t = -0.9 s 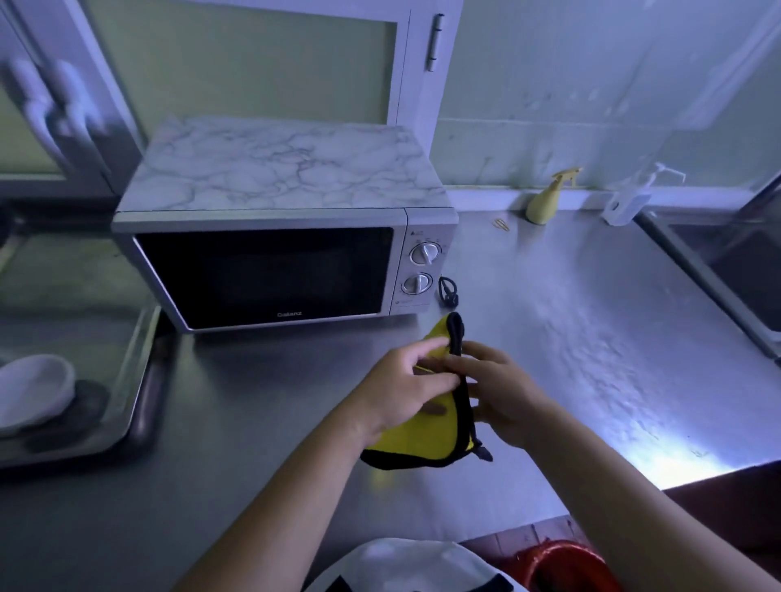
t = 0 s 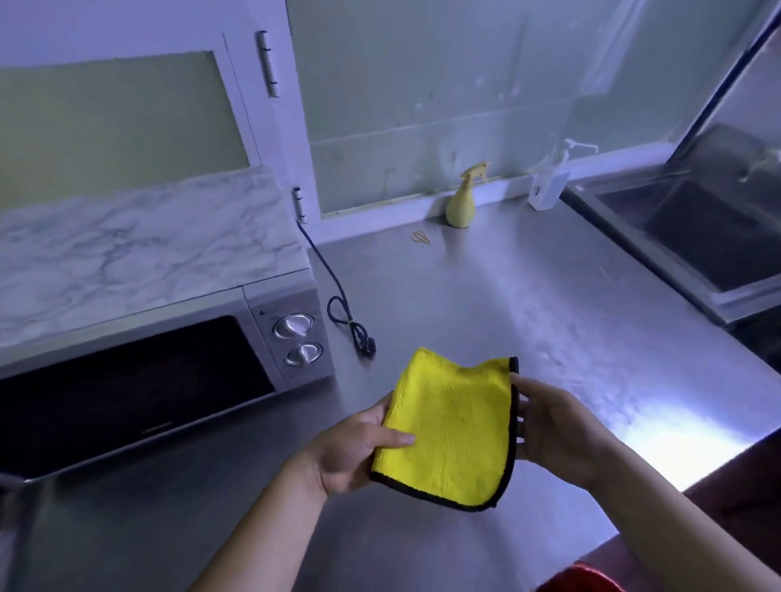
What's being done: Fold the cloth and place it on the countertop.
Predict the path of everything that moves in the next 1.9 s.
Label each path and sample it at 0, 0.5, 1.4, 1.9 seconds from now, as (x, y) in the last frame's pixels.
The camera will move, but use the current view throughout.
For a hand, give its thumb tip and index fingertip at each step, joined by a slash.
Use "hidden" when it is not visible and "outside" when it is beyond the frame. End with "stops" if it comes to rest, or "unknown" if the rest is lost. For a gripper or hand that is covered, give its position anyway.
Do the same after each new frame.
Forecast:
yellow cloth with black trim: (451, 427) (514, 287) (518, 234) (520, 229)
left hand: (418, 444)/(431, 397) (486, 284)/(474, 278) (503, 245)/(501, 235) (475, 262)/(461, 246)
right hand: (503, 384)/(478, 392) (552, 265)/(547, 262) (550, 237)/(555, 228) (495, 225)/(506, 214)

